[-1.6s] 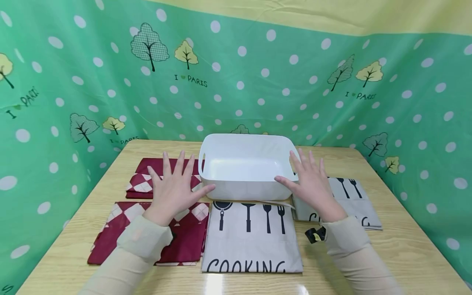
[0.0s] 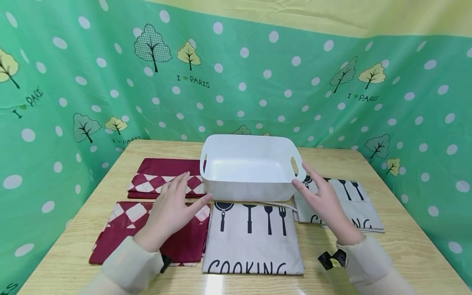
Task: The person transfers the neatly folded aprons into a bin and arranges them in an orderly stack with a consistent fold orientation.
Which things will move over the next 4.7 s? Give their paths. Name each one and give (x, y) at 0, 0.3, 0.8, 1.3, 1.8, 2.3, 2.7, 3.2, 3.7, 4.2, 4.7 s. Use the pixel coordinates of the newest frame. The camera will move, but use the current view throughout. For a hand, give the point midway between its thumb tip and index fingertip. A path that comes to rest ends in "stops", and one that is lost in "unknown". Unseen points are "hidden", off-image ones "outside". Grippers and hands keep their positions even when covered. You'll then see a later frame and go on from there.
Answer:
left hand: (195, 185) (197, 190) (199, 196) (200, 200) (201, 206) (203, 211) (203, 214) (204, 219) (207, 220) (209, 218) (213, 218)
right hand: (298, 171) (301, 175) (303, 185) (302, 192) (299, 200) (300, 204) (298, 208) (293, 215) (291, 218) stops

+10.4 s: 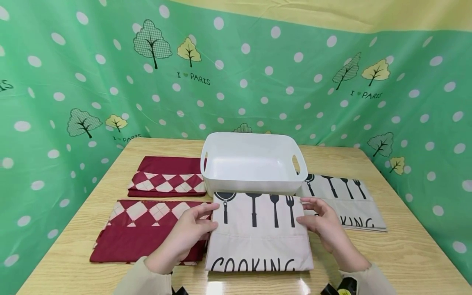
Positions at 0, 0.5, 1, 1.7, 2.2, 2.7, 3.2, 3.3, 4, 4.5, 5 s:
folded gray COOKING apron with utensil print: (258, 230) (258, 230) (258, 229) (258, 228) (258, 225) (259, 221) (258, 215) (259, 214) (257, 201) (257, 192) (256, 184)
left hand: (215, 216) (214, 215) (214, 214) (213, 212) (212, 209) (211, 205) (210, 200) (210, 198) (208, 184) (209, 176) (208, 167)
right hand: (298, 211) (299, 210) (299, 210) (299, 208) (300, 203) (301, 199) (301, 192) (301, 190) (296, 179) (297, 172) (296, 163)

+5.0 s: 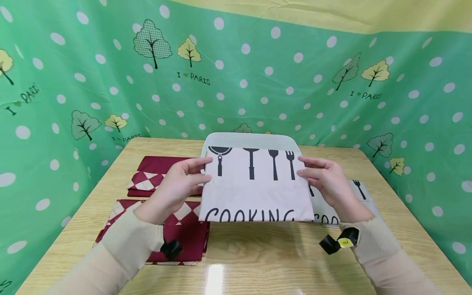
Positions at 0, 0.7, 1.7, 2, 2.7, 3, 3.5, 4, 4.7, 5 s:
folded gray COOKING apron with utensil print: (255, 184) (253, 173) (252, 163) (252, 163) (252, 160) (251, 158) (250, 155) (250, 158) stops
left hand: (207, 167) (207, 156) (207, 147) (208, 148) (207, 147) (208, 146) (207, 142) (210, 144) (211, 146) (212, 147)
right hand: (296, 163) (295, 154) (291, 147) (290, 148) (289, 145) (288, 143) (286, 139) (285, 143) stops

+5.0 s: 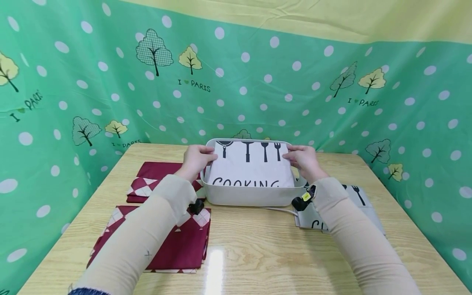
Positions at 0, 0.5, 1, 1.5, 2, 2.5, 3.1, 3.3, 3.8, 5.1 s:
folded gray COOKING apron with utensil print: (250, 166) (250, 178) stops
left hand: (212, 152) (211, 151) (210, 149) (210, 146) (212, 146) (209, 147) (204, 152) (202, 155) (196, 163) (180, 182)
right hand: (285, 150) (285, 152) (285, 148) (284, 145) (284, 146) (280, 149) (274, 154) (272, 157) (265, 166) (248, 186)

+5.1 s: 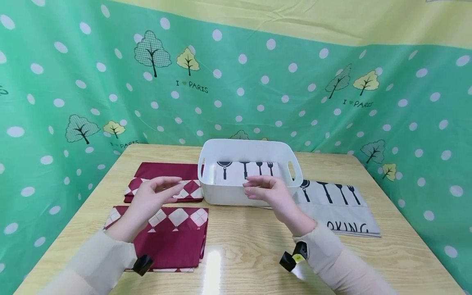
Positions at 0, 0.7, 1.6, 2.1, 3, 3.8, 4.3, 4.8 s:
left hand: (177, 181) (163, 189) (152, 200) (146, 206) (133, 211) (123, 209) (119, 207) (116, 207)
right hand: (244, 185) (239, 196) (229, 206) (224, 211) (217, 216) (215, 219) (213, 221) (211, 222)

